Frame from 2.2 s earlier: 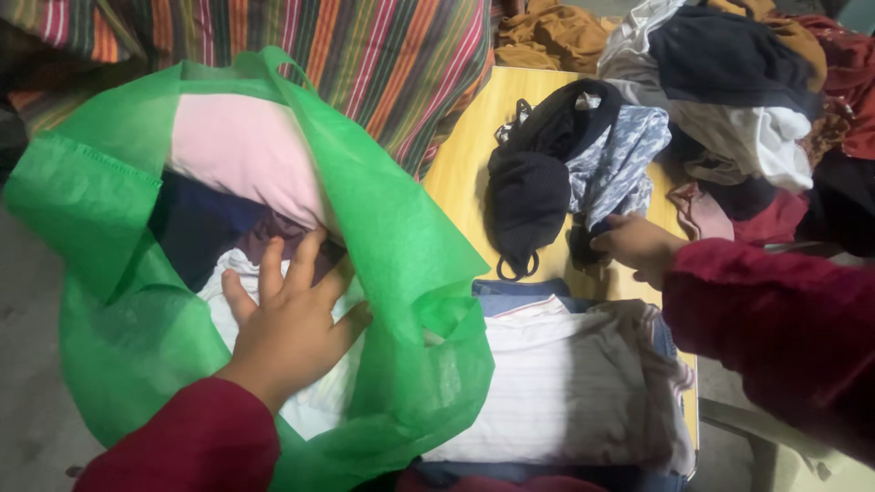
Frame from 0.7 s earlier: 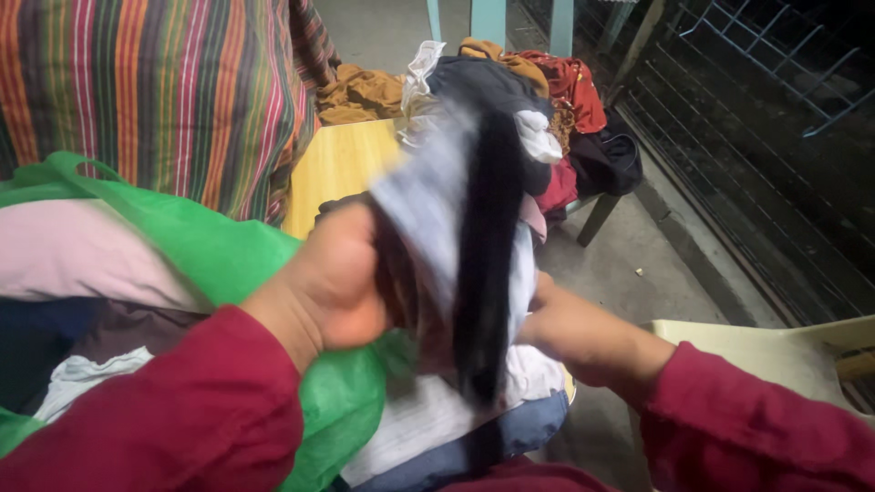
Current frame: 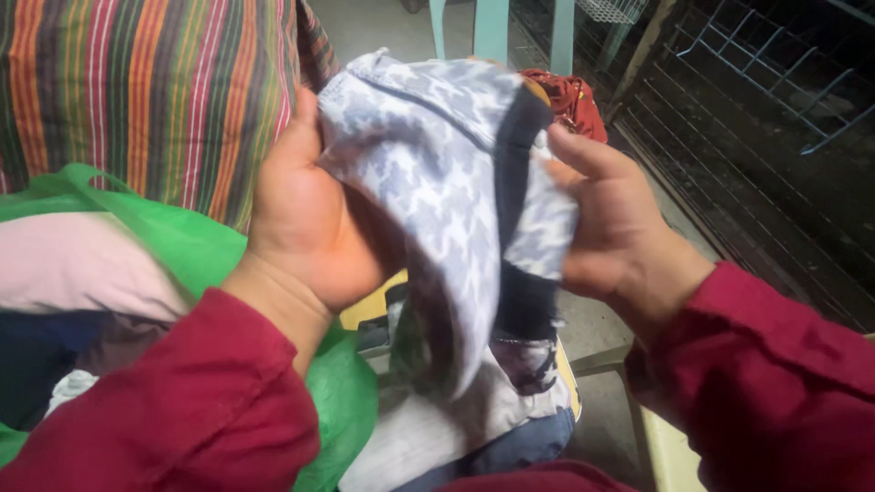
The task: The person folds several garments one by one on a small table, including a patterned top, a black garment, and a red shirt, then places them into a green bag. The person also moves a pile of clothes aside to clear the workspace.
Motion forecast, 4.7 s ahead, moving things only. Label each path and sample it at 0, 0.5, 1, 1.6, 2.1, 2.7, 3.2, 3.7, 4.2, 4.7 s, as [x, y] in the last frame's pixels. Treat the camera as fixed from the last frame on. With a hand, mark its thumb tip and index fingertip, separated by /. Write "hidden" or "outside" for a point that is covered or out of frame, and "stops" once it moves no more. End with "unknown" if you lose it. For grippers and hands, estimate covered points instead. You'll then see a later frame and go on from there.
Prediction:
blue-and-white houndstooth top with dark trim: [448, 205] [444, 227] [450, 200] [449, 223] [447, 235] [490, 266] [466, 284] [435, 278] [368, 282] [381, 311]
left hand: [303, 80]/[413, 90] [378, 98]/[401, 148] [449, 311]/[420, 260] [341, 214]/[318, 192] [295, 124]/[294, 107] [489, 188]/[492, 157] [471, 209]/[453, 174] [381, 190]/[388, 145] [232, 150]/[247, 113] [235, 183]/[257, 158]
right hand: [553, 116]/[479, 136] [517, 118]/[483, 131] [517, 99]/[488, 19] [549, 172]/[543, 152] [529, 325]/[523, 313] [521, 203]/[526, 188] [491, 236]/[486, 207] [531, 278]/[532, 267] [491, 358]/[482, 336] [505, 323]/[497, 317]

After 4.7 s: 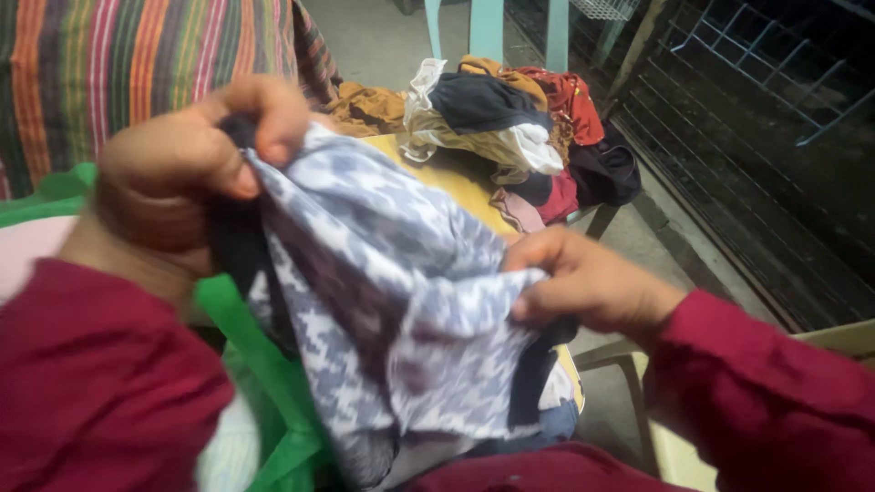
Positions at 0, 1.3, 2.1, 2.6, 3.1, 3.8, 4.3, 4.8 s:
blue-and-white houndstooth top with dark trim: [396, 301] [416, 333] [440, 342] [438, 322] [427, 357] [436, 363] [448, 386] [465, 392]
left hand: [253, 178]/[274, 152] [285, 273]/[293, 258] [308, 304]/[308, 285] [317, 302]/[295, 290] [393, 337]/[395, 290] [368, 332]/[386, 248] [402, 322]/[436, 315] [482, 363]/[462, 310]
right hand: [515, 309]/[507, 304] [557, 342]/[578, 335] [591, 340]/[597, 325] [586, 264]/[594, 267] [489, 361]/[473, 321] [490, 336]/[472, 318] [502, 355]/[473, 335] [482, 326]/[466, 281]

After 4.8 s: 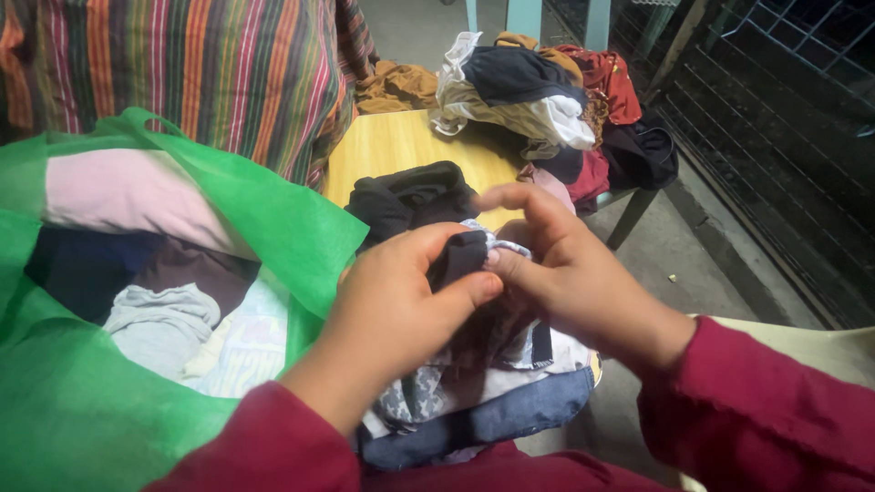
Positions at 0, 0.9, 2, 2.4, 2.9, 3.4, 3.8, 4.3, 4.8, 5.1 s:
blue-and-white houndstooth top with dark trim: [472, 321] [445, 248] [434, 300] [431, 303] [443, 302] [447, 308] [422, 290] [422, 294] [480, 298] [474, 339]
left hand: [488, 290]/[474, 244] [323, 168]/[328, 161] [334, 357]/[338, 327] [348, 401]/[346, 349] [459, 390]/[467, 348] [450, 403]/[472, 368] [458, 399]/[463, 397] [481, 384]/[478, 348] [416, 365]/[425, 324] [409, 421]/[437, 362]
right hand: [493, 262]/[481, 220] [584, 205]/[581, 203] [578, 351]/[570, 330] [575, 354]/[570, 338] [563, 371]/[559, 353] [561, 321]/[552, 323] [495, 393]/[432, 318] [492, 366]/[460, 321] [574, 296]/[549, 284] [578, 388]/[572, 399]

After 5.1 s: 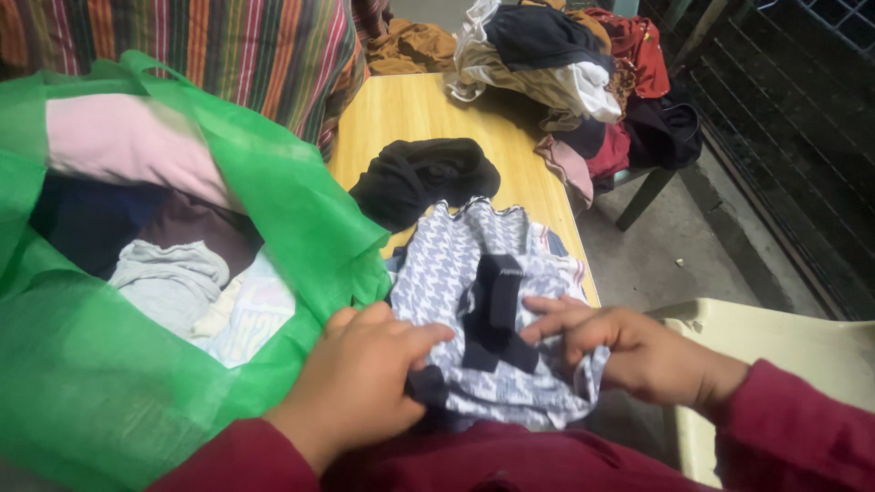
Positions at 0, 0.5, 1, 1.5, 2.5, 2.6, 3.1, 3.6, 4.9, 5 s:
blue-and-white houndstooth top with dark trim: [485, 317] [486, 321] [486, 301] [487, 299] [487, 308] [487, 309] [486, 288] [486, 283] [491, 307] [488, 309]
left hand: [416, 396]/[446, 339] [445, 434]/[466, 402] [445, 292]/[420, 255] [463, 396]/[492, 318] [441, 386]/[475, 352] [451, 379]/[474, 340] [477, 346]/[505, 307] [461, 332]/[475, 308] [445, 349]/[486, 315] [441, 345]/[482, 307]
right hand: [589, 372]/[582, 382] [552, 344]/[529, 352] [544, 308]/[535, 309] [545, 311]/[530, 316] [527, 381]/[496, 346] [527, 381]/[494, 344] [526, 340]/[503, 318] [510, 366]/[492, 296] [521, 371]/[503, 308] [523, 372]/[502, 308]

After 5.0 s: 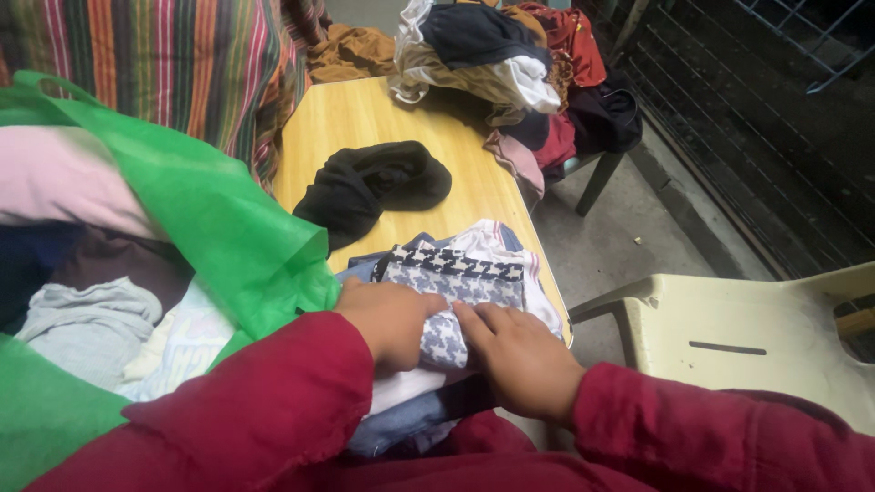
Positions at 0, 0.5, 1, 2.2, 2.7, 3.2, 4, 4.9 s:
blue-and-white houndstooth top with dark trim: [448, 303] [454, 298] [452, 300] [446, 304] [446, 276] [439, 288] [415, 271] [388, 220]
left hand: [403, 344]/[443, 302] [417, 332]/[448, 288] [416, 335]/[451, 297] [419, 314]/[444, 297] [442, 304]/[421, 236] [417, 274]/[454, 289] [359, 191]/[433, 212] [333, 158]/[388, 164]
right hand: [489, 362]/[462, 301] [494, 350]/[464, 285] [490, 370]/[459, 294] [483, 360]/[455, 294] [486, 332]/[469, 262] [461, 332]/[466, 285] [438, 234]/[400, 268] [495, 241]/[476, 271]

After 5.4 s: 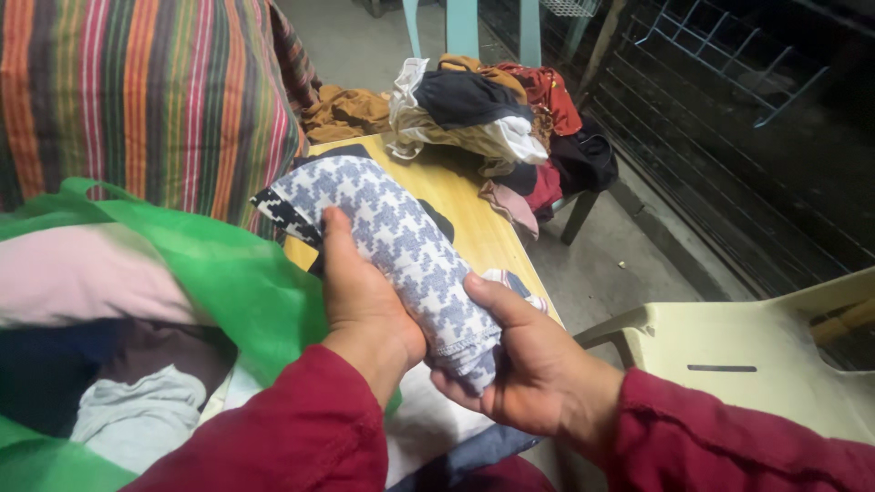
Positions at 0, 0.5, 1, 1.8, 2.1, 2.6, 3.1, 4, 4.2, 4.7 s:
blue-and-white houndstooth top with dark trim: [396, 253] [412, 248] [447, 270] [448, 290] [442, 300] [438, 301] [475, 279] [474, 272] [466, 269] [433, 252]
left hand: [326, 210]/[395, 200] [339, 189]/[418, 193] [382, 196]/[453, 207] [392, 203]/[419, 220] [383, 216]/[425, 233] [395, 240]/[379, 242] [379, 207]/[455, 223] [417, 205]/[468, 216] [414, 200]/[466, 214] [366, 187]/[421, 199]
right hand: [471, 279]/[442, 298] [476, 274]/[447, 300] [485, 214]/[468, 221] [462, 246]/[423, 248] [449, 267]/[407, 265] [470, 182]/[397, 232] [480, 169]/[419, 218] [479, 170]/[430, 193] [465, 180]/[423, 192] [460, 191]/[447, 186]

